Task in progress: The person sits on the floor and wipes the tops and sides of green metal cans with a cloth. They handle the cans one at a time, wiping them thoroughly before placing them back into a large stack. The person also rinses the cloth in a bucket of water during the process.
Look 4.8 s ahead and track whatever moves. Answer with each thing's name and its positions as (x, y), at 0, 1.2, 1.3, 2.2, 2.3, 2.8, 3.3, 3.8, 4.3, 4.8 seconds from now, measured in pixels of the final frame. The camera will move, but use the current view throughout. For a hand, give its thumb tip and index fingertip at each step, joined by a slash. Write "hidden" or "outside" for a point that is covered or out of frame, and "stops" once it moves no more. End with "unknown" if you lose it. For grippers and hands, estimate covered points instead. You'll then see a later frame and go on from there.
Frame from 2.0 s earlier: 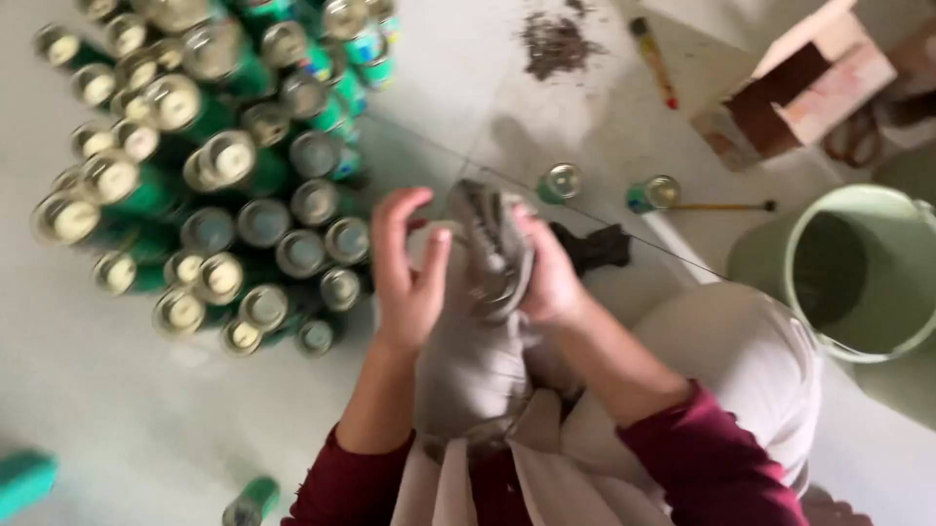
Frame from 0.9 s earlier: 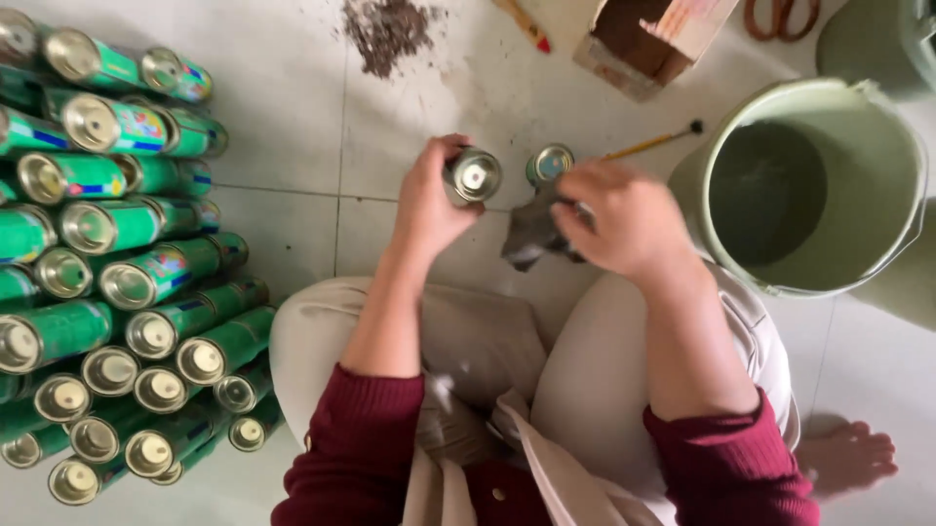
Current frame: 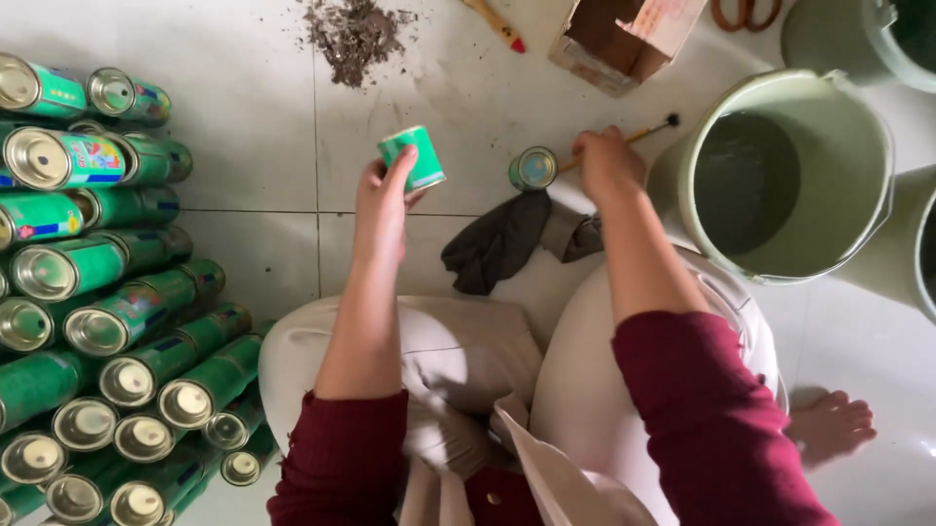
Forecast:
small green metal can: (412, 159) (430, 160) (424, 162) (417, 165) (432, 167) (420, 163) (417, 162) (435, 170) stops
thin yellow brush: (632, 137) (482, 166) (498, 113) (504, 170) (492, 145) (508, 173) (498, 171) (558, 130) (668, 168) (668, 168)
left hand: (419, 145)/(407, 154) (455, 184)/(410, 145) (450, 184)/(408, 149) (433, 177)/(402, 145) (451, 184)/(419, 150) (433, 174)/(406, 148) (429, 175)/(418, 149) (445, 173)/(427, 156) (446, 177)/(417, 157) (460, 182)/(416, 149)
right hand: (585, 175)/(578, 171) (498, 178)/(492, 178) (532, 176)/(500, 183) (552, 162)/(521, 160) (511, 188)/(483, 182) (567, 163)/(531, 171) (533, 174)/(504, 187) (652, 93)/(615, 115) (594, 192)/(589, 165) (544, 218)/(568, 203)

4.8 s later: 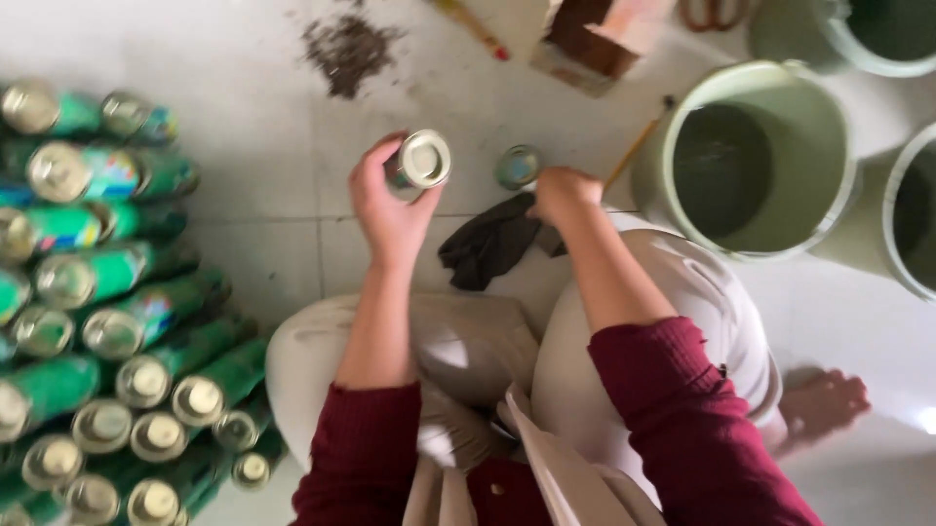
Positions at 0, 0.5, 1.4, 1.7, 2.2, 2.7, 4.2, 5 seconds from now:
small green metal can: (418, 162) (457, 193) (441, 182) (443, 205) (437, 210) (437, 228) (451, 199) (471, 227)
dark gray cloth: (490, 241) (548, 181) (434, 210) (470, 231) (470, 224) (464, 211) (508, 203) (455, 201)
left hand: (442, 175)/(398, 144) (478, 216)/(451, 169) (459, 195)/(420, 175) (466, 237)/(440, 179) (468, 208)/(448, 180) (460, 271)/(444, 195) (428, 176)/(455, 178) (453, 198)/(460, 185)
right hand: (528, 211)/(550, 197) (574, 162)/(566, 145) (442, 229)/(435, 206) (476, 218)/(474, 202) (453, 212)/(471, 201) (477, 241)/(467, 211) (498, 205)/(517, 195) (516, 164)/(467, 161)

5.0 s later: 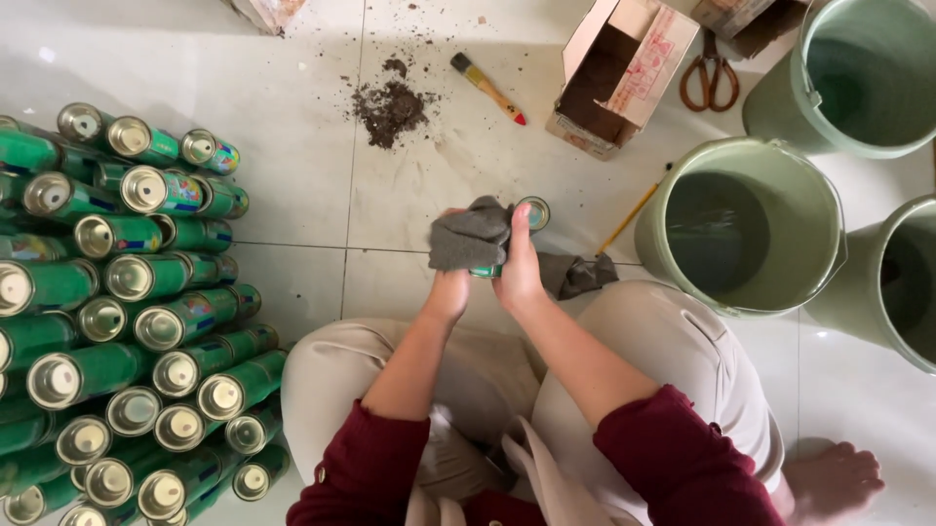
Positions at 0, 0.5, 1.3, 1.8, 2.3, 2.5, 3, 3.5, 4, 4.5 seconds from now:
small green metal can: (484, 263) (494, 235) (431, 229) (413, 232) (446, 234) (450, 239) (462, 239) (474, 239) (478, 244) (483, 249)
light gray cloth: (585, 275) (585, 275) (585, 275) (585, 275) (552, 270) (543, 268) (508, 265) (561, 233) (470, 250) (489, 235)
dark gray cloth: (471, 235) (495, 210) (525, 198) (442, 221) (495, 275) (506, 301) stops
left hand: (471, 238)/(478, 227) (461, 230)/(468, 221) (400, 204)/(469, 216) (411, 215)/(441, 206) (464, 224)/(460, 226) (463, 226)/(469, 227) (460, 218)/(471, 229) (469, 216)/(479, 233) (468, 230)/(468, 217) (469, 235)/(475, 215)
right hand: (527, 209)/(485, 204) (530, 191)/(520, 213) (542, 186)/(542, 175) (418, 276)/(435, 242) (504, 253)/(526, 274) (546, 286)/(562, 249) (535, 250)/(545, 253) (584, 196)/(587, 204) (489, 238)/(488, 201) (511, 205)/(485, 187)

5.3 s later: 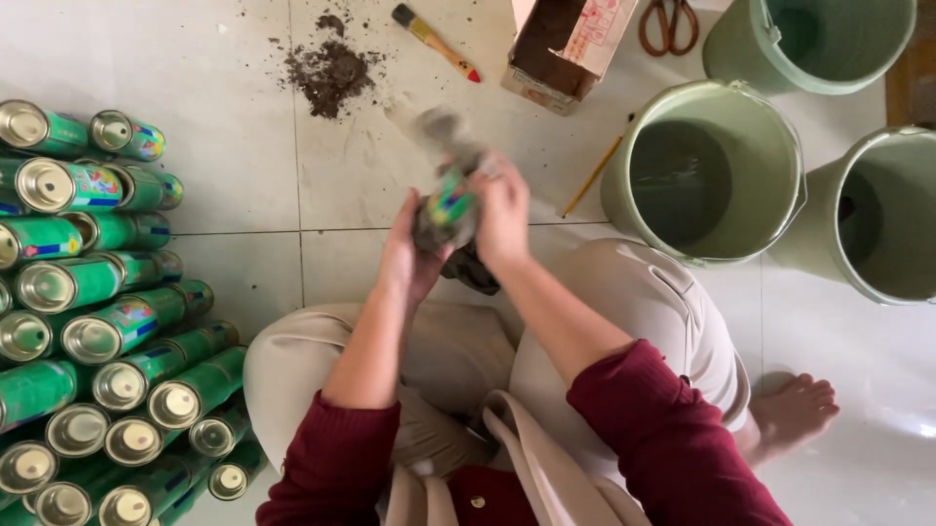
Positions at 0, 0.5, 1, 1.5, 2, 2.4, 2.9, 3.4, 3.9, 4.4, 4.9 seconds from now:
small green metal can: (449, 205) hidden hidden hidden hidden (464, 199) (447, 211) (425, 213) (432, 224) (408, 212) (448, 225)
light gray cloth: (448, 190) (419, 225) (430, 233) (431, 232) (428, 235) (474, 205) (474, 217) (501, 191) (468, 242) (492, 194) (443, 217)
left hand: (418, 186)/(439, 198) (415, 205)/(451, 206) (387, 246)/(413, 244) (418, 230)/(439, 224) (426, 202)/(439, 192) (442, 211)/(447, 190) (470, 240)/(455, 199) (459, 220)/(404, 190) (439, 223)/(420, 202) (445, 216)/(392, 189) (481, 262)/(451, 212)
right hand: (470, 176)/(463, 170) (400, 226)/(407, 203) (413, 229)/(440, 227) (414, 230)/(435, 221) (412, 235)/(434, 235) (484, 145)/(485, 152) (497, 144)/(474, 165) (473, 197)/(491, 154) (478, 245)/(473, 225) (522, 164)/(512, 158) (458, 187)/(419, 172)

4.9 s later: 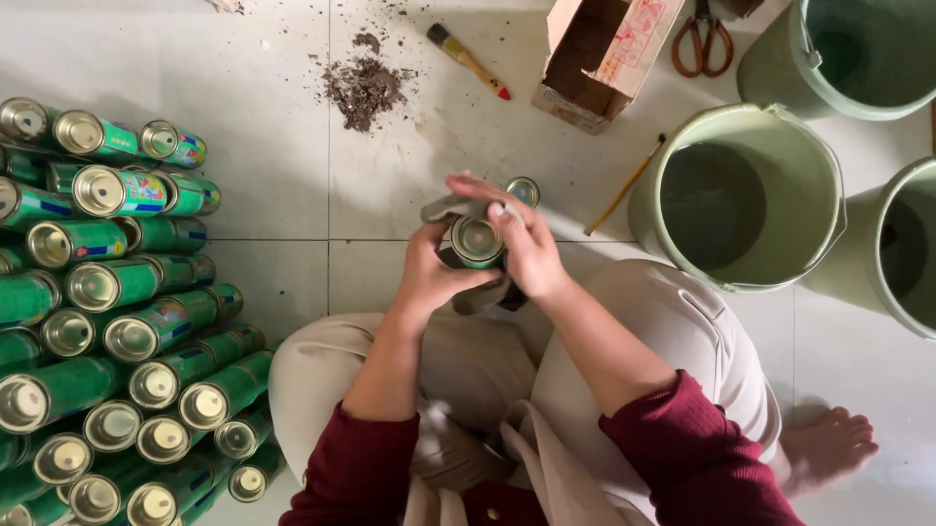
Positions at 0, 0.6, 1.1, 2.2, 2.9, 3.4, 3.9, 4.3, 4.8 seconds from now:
small green metal can: (475, 240) (493, 219) (441, 214) (421, 262) outside outside outside outside outside
light gray cloth: (475, 234) (485, 245) (486, 225) (459, 284) outside outside outside outside (438, 335)
left hand: (507, 277)/(479, 227) (461, 217)/(462, 203) (428, 194)/(463, 202) (481, 276)/(437, 223) outside outside outside outside (271, 418)/(282, 377)
right hand: (491, 205)/(452, 188) (538, 182)/(514, 195) (522, 177)/(522, 181) (454, 289)/(429, 266) outside outside (217, 517)/outside (216, 513)/outside (452, 280)/(424, 352)

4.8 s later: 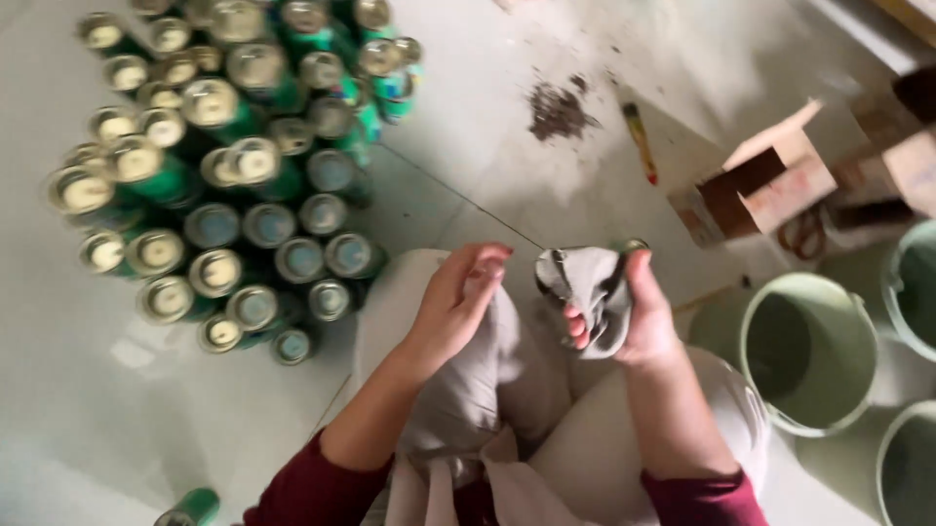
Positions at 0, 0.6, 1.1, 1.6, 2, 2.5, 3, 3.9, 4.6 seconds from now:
small green metal can: (635, 248) (635, 248) (615, 231) (606, 242) (598, 246) (588, 250) (605, 259) (588, 267) (596, 252)
light gray cloth: (585, 297) (668, 330) stops
dark gray cloth: (575, 304) (576, 307) (617, 273) (703, 237) (655, 248) (654, 230) (624, 273) (627, 284) (669, 274)
left hand: (503, 265)/(509, 246) (626, 256)/(647, 221) (647, 225)/(627, 207) (602, 213)/(621, 236) (598, 247)/(602, 254) (620, 250)/(609, 238) (632, 245)/(623, 244) (603, 258)/(603, 248) (593, 245)/(609, 232)
right hand: (647, 256)/(572, 302) (584, 302)/(594, 305) (637, 286)/(628, 279) (697, 276)/(681, 256) (696, 236)/(662, 236) (638, 247)/(661, 210) (662, 238)/(607, 235) (607, 279)/(624, 272) (685, 268)/(671, 255)

